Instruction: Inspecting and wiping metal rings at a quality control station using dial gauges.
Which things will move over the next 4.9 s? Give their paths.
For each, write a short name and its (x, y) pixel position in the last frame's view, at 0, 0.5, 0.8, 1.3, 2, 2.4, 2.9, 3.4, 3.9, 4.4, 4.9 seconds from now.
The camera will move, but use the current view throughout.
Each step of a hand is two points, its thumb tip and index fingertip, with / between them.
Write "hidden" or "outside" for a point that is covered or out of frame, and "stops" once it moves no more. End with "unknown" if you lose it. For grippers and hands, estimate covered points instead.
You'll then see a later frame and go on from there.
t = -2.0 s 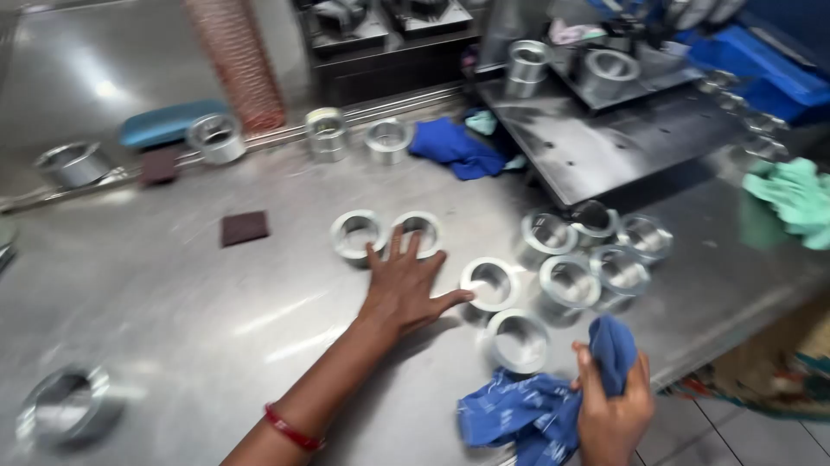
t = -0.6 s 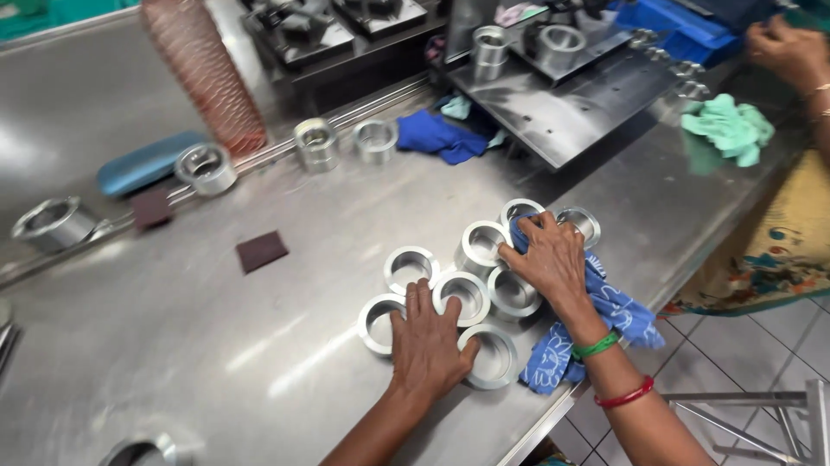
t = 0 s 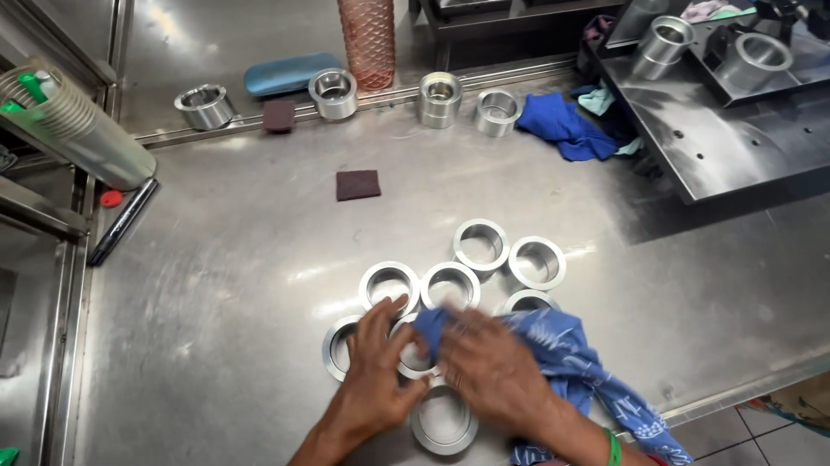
steel ring: (349, 347) (354, 335) (354, 335) (354, 335) (354, 335) (354, 335) (354, 335) (354, 335) (370, 344) (386, 354) (400, 369)
steel ring: (389, 290) (400, 275) stops
steel ring: (416, 347) (435, 326) stops
steel ring: (444, 417) (455, 395) stops
steel ring: (450, 290) (458, 278) (462, 272) stops
steel ring: (529, 328) (501, 336) stops
blue cloth with white print: (564, 362) (489, 297) (445, 314) (475, 309) (477, 339) (461, 299) (484, 303) (519, 309) (582, 403) (547, 358) (532, 391)
left hand: (429, 386)/(427, 334) (268, 292)/(282, 286) (275, 293)/(285, 283) (286, 295)/(298, 292) (408, 352)/(409, 343) (448, 400)/(425, 333) (430, 373)/(430, 324) (489, 417)/(477, 393) (433, 349)/(402, 331) (406, 349)/(391, 367) (345, 345)/(368, 367)
right hand: (446, 353)/(446, 329) (375, 303)/(363, 255) (346, 424)/(339, 373) (460, 350)/(419, 335) (430, 378)/(410, 313) (490, 240)/(477, 229) unknown

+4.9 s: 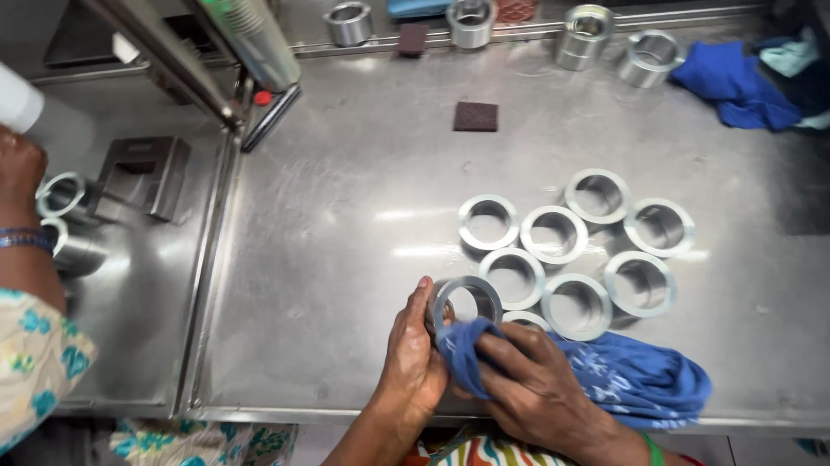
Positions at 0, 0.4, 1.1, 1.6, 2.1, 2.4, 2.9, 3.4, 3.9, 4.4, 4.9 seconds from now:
steel ring: (466, 309) (489, 320) (516, 345) (443, 311) (332, 198) stops
steel ring: (488, 223) (488, 223) (488, 223) (488, 223) (483, 233) (426, 276) (411, 295) (478, 308) (535, 366) (518, 341) (444, 326)
blue cloth with white print: (597, 373) (608, 344) (611, 367) (602, 358) (694, 350) (594, 354) (589, 360) (600, 367) (607, 367) (597, 363) (586, 357)
left hand: (420, 276)/(435, 301) (453, 287)/(471, 301) (478, 273)/(505, 294) (451, 286)/(461, 282) (471, 270)/(479, 245) (443, 250)/(434, 260) (452, 311)/(433, 311) (437, 273)/(456, 291) (490, 291)/(507, 315) (466, 268)/(508, 285) (442, 297)/(468, 288)
right hand: (478, 385)/(472, 356) (554, 292)/(553, 271) (558, 286)/(516, 312) (620, 290)/(616, 309) (752, 297)/(729, 276) (576, 306)/(566, 277) (522, 303)/(512, 271) (482, 372)/(474, 350) (528, 321)/(532, 328) (582, 280)/(526, 293) (550, 335)/(574, 316)

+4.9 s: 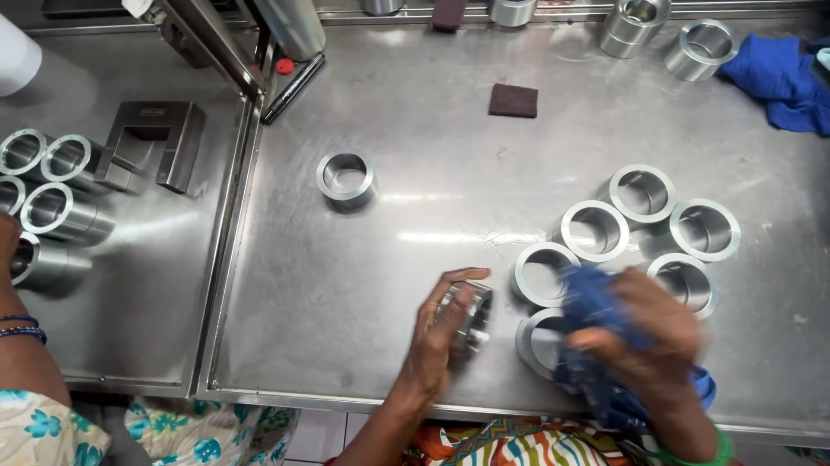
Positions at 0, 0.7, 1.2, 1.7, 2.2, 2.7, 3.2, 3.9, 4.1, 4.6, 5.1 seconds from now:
steel ring: (467, 318) (364, 226) stops
steel ring: (546, 274) (546, 274) (546, 274) (546, 274) (546, 274) (546, 274) (546, 274) (507, 306) (496, 300) (479, 316) (542, 353)
steel ring: (546, 343) (543, 340) (525, 320) (498, 330) (521, 357) (519, 322) (471, 277) (418, 228) stops
blue cloth with white print: (610, 356) (713, 354) (624, 366) (613, 358) (627, 377) (639, 363) (727, 369) (623, 357) (614, 372) (611, 347) (638, 373)
left hand: (460, 287)/(484, 277) (549, 383)/(540, 372) (476, 282)/(483, 308) (449, 295)/(470, 306) (487, 294)/(515, 304) (476, 276)/(523, 287) (467, 236)/(460, 210) (465, 264)/(467, 289) (451, 266)/(467, 284) (432, 289)/(460, 310) (517, 293)/(529, 300)
right hand: (574, 332)/(598, 313) (744, 318)/(759, 303) (546, 391)/(542, 368) (530, 316)/(526, 306) (532, 315)/(513, 332) (538, 369)/(565, 347) outside (554, 354)/(534, 313) (520, 384)/(496, 351) (543, 293)/(522, 282) (529, 316)/(519, 325)

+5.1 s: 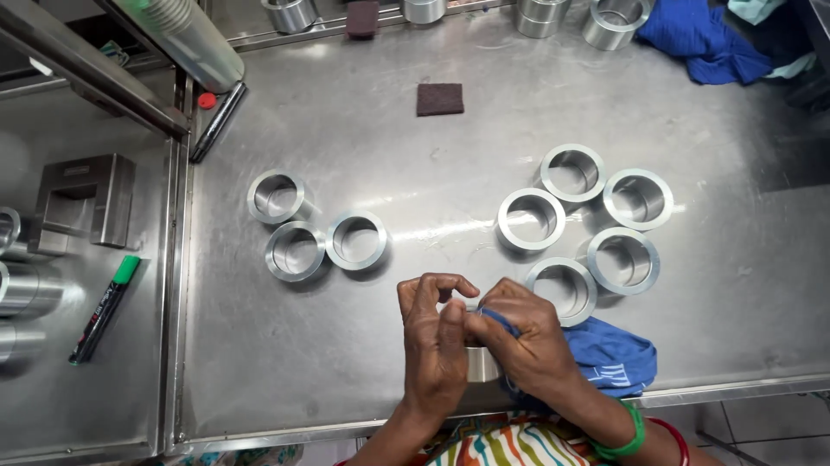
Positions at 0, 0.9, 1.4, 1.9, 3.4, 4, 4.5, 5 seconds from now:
steel ring: (480, 361) (331, 337) (217, 233) (239, 254) stops
steel ring: (530, 220) (530, 220) (530, 220) (530, 220) (530, 220) (530, 220) (530, 220) (509, 285)
steel ring: (560, 291) (560, 291) (560, 291) (561, 312) (489, 378) (496, 293) (356, 200) (356, 200)
blue cloth with white print: (586, 360) (612, 335) hidden hidden (586, 371) (583, 344) (591, 350) (575, 341)
left hand: (452, 302)/(473, 304) (360, 323)/(330, 301) (260, 256)/(221, 222) (554, 353)/(558, 337) (470, 311)/(481, 310) (503, 278)/(487, 255) (422, 198)/(418, 182) (501, 270)/(494, 283)
right hand: (472, 322)/(473, 328) (664, 297)/(651, 296) unknown

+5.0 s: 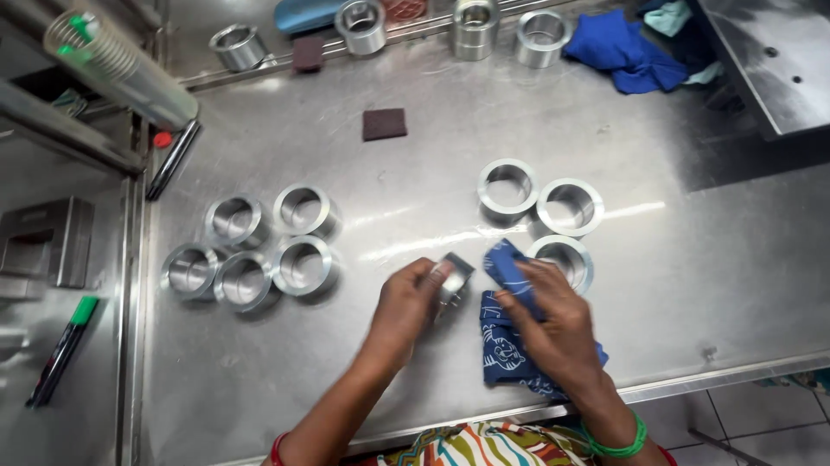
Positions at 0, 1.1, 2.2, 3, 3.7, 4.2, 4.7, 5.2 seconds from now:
steel ring: (449, 282) (441, 384) (398, 349) (188, 338) (198, 342) stops
steel ring: (560, 264) (560, 264) (560, 264) (560, 266) (429, 310) (428, 350) (396, 371) (417, 349)
blue cloth with white print: (519, 330) (537, 348) (521, 346) (562, 342) (524, 358) (521, 347) (525, 360) (533, 356)
left hand: (450, 271)/(447, 284) (396, 320)/(427, 321) (363, 311)/(415, 305) (225, 316)/(181, 313) (449, 332)/(445, 328) (396, 319)/(421, 332) (378, 324)/(425, 337) (373, 320)/(417, 313)
right hand: (500, 300)/(504, 277) (461, 332)/(467, 337) (407, 399)/(436, 366) (549, 280)/(569, 274) (529, 313)/(531, 298) (447, 304)/(442, 293) (431, 321)/(435, 346) (485, 314)/(461, 322)

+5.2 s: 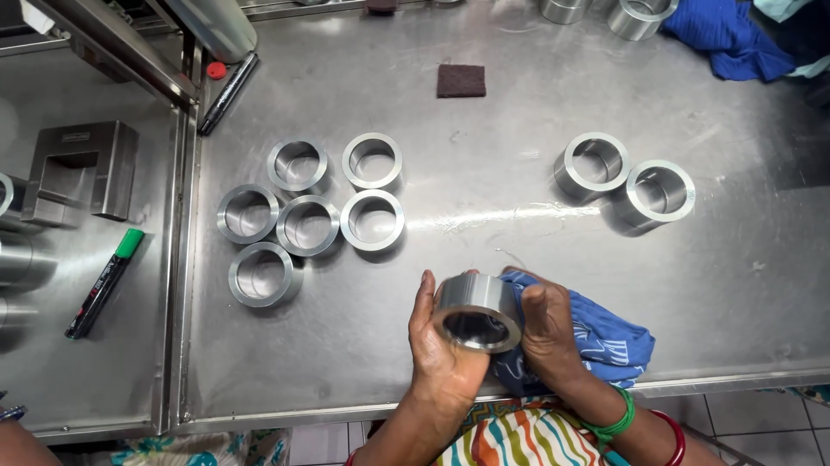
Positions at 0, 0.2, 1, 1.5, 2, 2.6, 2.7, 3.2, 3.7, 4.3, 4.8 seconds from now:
steel ring: (476, 313) (478, 309) (290, 289) (310, 289) stops
steel ring: (658, 194) (658, 194) (627, 203) (494, 258) (488, 264) (509, 358) (513, 375) (493, 326) (496, 318) (538, 332) (529, 330)
blue cloth with white print: (584, 337) (577, 335) (589, 307) (566, 320) (558, 310) (585, 336) (585, 335) (587, 339) (575, 341) (579, 332) (570, 354)
left hand: (418, 277)/(462, 276) (437, 280)/(481, 275) (341, 299)/(313, 260) (475, 303)/(476, 270) (496, 264)/(492, 264) (465, 297)/(479, 292) (452, 297)/(478, 299) (441, 270)/(474, 292) (458, 287)/(482, 275) (528, 343)/(504, 282) (531, 346)/(507, 318)
right hand: (544, 288)/(505, 292) (483, 353)/(496, 300) (592, 209)/(606, 190) (545, 261)/(535, 242) (545, 286)/(544, 264) (509, 296)/(504, 318) (533, 296)/(504, 324) (568, 270)/(497, 299) (499, 348)/(509, 321) (592, 310)/(542, 319) (558, 273)/(535, 311)

